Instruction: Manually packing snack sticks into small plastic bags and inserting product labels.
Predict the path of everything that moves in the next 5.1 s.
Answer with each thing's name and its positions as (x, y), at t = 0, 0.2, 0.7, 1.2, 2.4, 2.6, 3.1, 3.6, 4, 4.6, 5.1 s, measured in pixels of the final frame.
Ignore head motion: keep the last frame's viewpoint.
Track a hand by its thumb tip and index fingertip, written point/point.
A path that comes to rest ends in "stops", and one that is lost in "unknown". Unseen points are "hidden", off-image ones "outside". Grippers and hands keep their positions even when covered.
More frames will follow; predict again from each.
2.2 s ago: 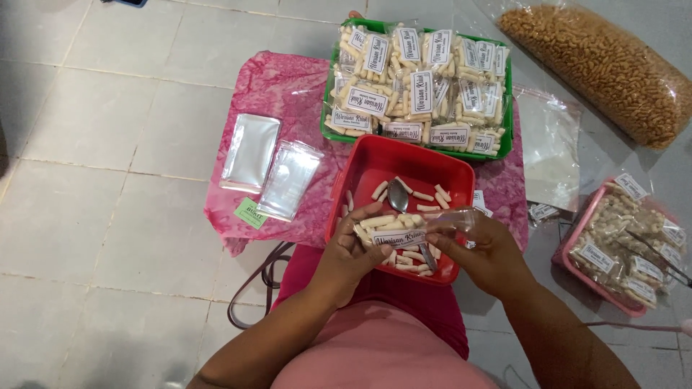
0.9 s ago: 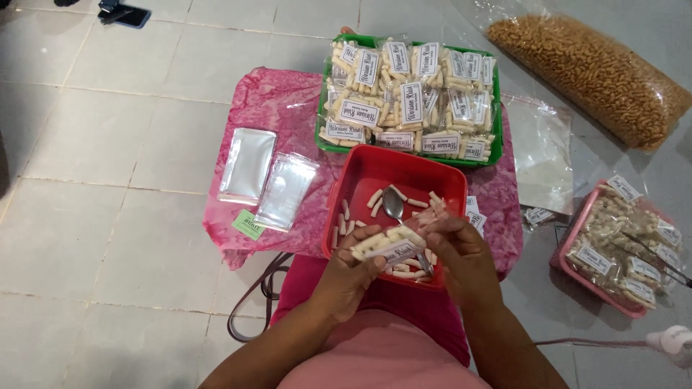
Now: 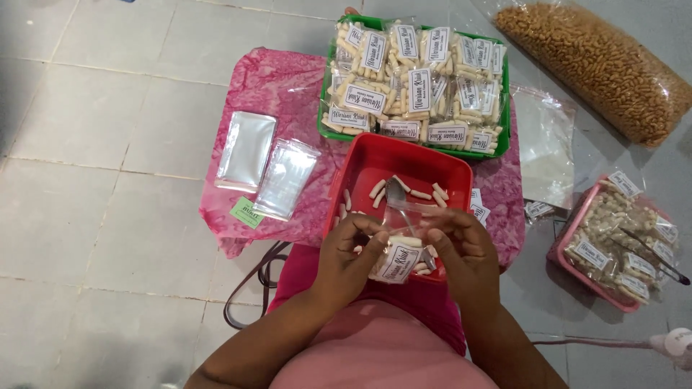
labeled bag of snack sticks: (396, 257) (393, 260) (391, 268) (387, 290) (382, 281) (383, 283) (391, 288) (385, 255) (441, 187) (459, 96) (457, 96)
left hand: (405, 248)/(395, 229) (401, 250)/(389, 225) (385, 263)/(367, 223) (375, 273)/(381, 258) (366, 291)/(369, 276) (366, 289)/(369, 280) (395, 307)/(388, 259) (379, 272)/(365, 233) (384, 268)/(366, 211) (329, 262)/(306, 214) (325, 262)/(304, 215)
right hand: (426, 243)/(421, 235) (420, 247)/(413, 241) (418, 257)/(409, 251) (410, 279)/(410, 266) (404, 295)/(400, 276) (405, 293)/(401, 281) (418, 266)/(411, 263) (395, 275)/(400, 237) (450, 203)/(465, 181) (465, 101)/(478, 92) (464, 98)/(479, 99)

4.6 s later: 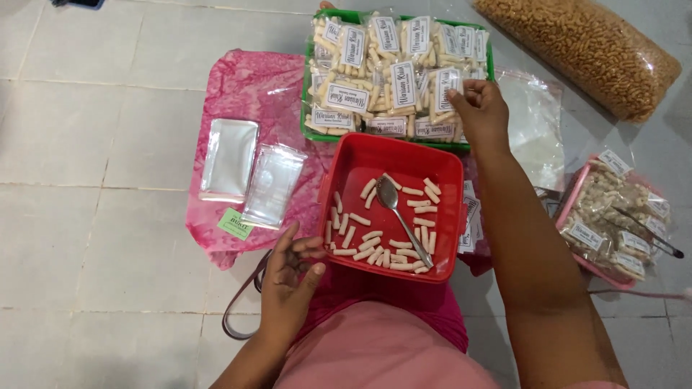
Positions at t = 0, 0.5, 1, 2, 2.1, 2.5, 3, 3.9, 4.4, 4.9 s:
small clear unlabeled plastic bag: (274, 186) (274, 186) (274, 186) (274, 186) (274, 186) (274, 186) (286, 191) (311, 200) (390, 278) (397, 302)
left hand: (324, 271)/(298, 223) (320, 270)/(296, 224) (282, 246)/(262, 217) (284, 196)/(284, 191) (282, 197)/(281, 192) (279, 198)/(275, 192) (300, 126)/(283, 112) (319, 221)/(310, 199) (359, 302)/(376, 257) (379, 305)/(381, 308)
right hand: (452, 96)/(464, 86) (450, 93)/(466, 93) (550, 198)/(554, 184) (434, 296)/(440, 278) (434, 295)/(440, 277) (432, 293)/(439, 275) (431, 293)/(439, 276) (487, 334)/(464, 320) (421, 268)/(419, 255) (401, 284)/(407, 260)

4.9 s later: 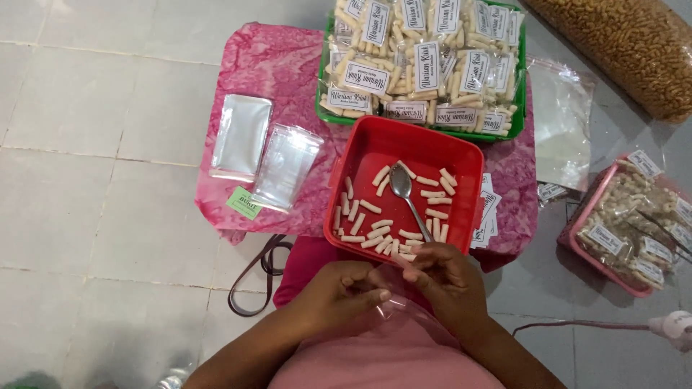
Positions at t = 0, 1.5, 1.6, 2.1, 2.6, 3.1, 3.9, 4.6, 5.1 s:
small clear unlabeled plastic bag: (402, 296) (393, 280) (395, 278) (394, 278) (395, 282) (390, 246) (375, 245) (377, 276) (376, 247)
left hand: (383, 299)/(385, 302) (382, 282)/(368, 277) (380, 280)/(366, 274) (380, 285)/(380, 270) (378, 282)/(387, 271) (362, 265)/(357, 217) (364, 251)/(356, 256) (373, 265)/(369, 264) (372, 259)/(367, 262)
right hand: (408, 277)/(416, 254) (416, 274)/(423, 247) (411, 281)/(423, 249) (403, 292)/(405, 288) (413, 290)/(398, 277) (450, 267)/(434, 249) (423, 284)/(408, 264) (405, 301)/(393, 272) (415, 286)/(413, 268)

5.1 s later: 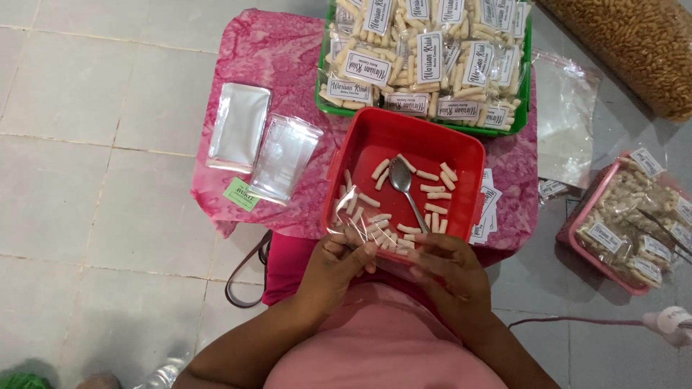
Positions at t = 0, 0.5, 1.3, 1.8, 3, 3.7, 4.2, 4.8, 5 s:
small clear unlabeled plastic bag: (373, 236) (371, 248) (310, 211) (303, 213) (286, 204) (327, 206) (308, 200) (335, 184) (345, 178)
metal spoon: (412, 200) (412, 200) (412, 200) (407, 197) (407, 159) (400, 195) (418, 190) (471, 174) (462, 172)
left hand: (369, 248)/(364, 251) (362, 240)/(370, 204) (299, 209)/(281, 171) (289, 210)/(275, 173) (266, 206)/(252, 170) (312, 207)/(302, 173) (296, 199)/(286, 169) (323, 179)/(314, 141) (343, 178)/(332, 140)
right hand: (412, 276)/(410, 257) (408, 282)/(393, 268) (432, 227)/(426, 218) (430, 241)/(428, 221) (450, 162)/(439, 154) (427, 179)/(414, 180) (456, 169)/(445, 165) (530, 158)/(523, 146) (525, 160)/(518, 145)

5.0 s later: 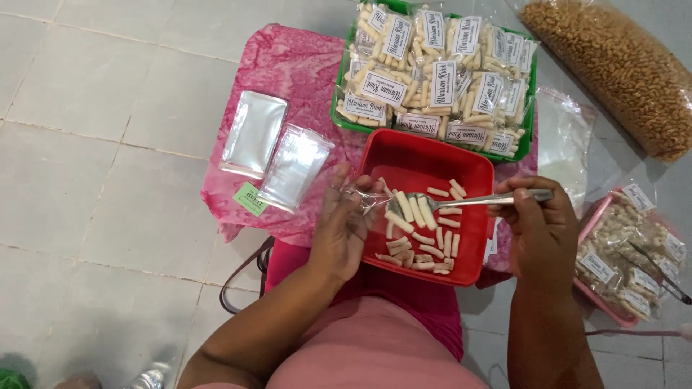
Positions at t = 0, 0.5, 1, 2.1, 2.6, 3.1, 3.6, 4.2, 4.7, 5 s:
small clear unlabeled plastic bag: (357, 199) (375, 195) (385, 190) (392, 193) (385, 188) (370, 198) (359, 195) (342, 192) (364, 193) (380, 194)
metal spoon: (474, 201) (482, 211) (475, 215) (451, 238) (439, 241) (475, 199) (440, 233) (416, 222) (490, 206) (475, 214)
left hand: (357, 198)/(346, 163) (367, 182)/(372, 163) (380, 180)/(391, 169) (390, 183)/(403, 174) (381, 179)/(403, 173) (362, 187)/(377, 177) (340, 180)/(358, 170) (318, 176)/(337, 163) (341, 178)/(360, 170) (367, 184)/(384, 172)
right hand: (523, 196)/(517, 182) (522, 216)/(527, 205) (512, 246)/(521, 248) (480, 281)/(486, 283) (471, 303)/(470, 298) (488, 222)/(476, 212) (465, 223)/(459, 217) (447, 204)/(439, 197) (547, 201)/(545, 186) (517, 222)/(523, 211)

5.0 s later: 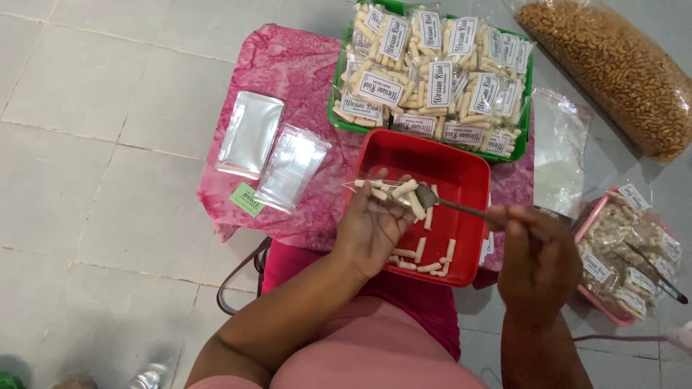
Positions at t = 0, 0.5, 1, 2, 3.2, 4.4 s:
small clear unlabeled plastic bag: (378, 192) (380, 192) (372, 191) (339, 186) (392, 189) (386, 192)
metal spoon: (474, 212) (477, 221) (488, 221) (411, 221) (475, 202) (499, 238)
left hand: (365, 182)/(382, 170) (366, 180)/(382, 168) (359, 177)/(379, 168) (320, 174)/(337, 167) (381, 179)/(404, 175) (380, 179)/(400, 170)
right hand: (515, 219)/(521, 209) (530, 274)/(543, 273) (537, 247)/(533, 243) (438, 202)/(430, 195) (517, 224)/(528, 221) (548, 295)/(550, 292)

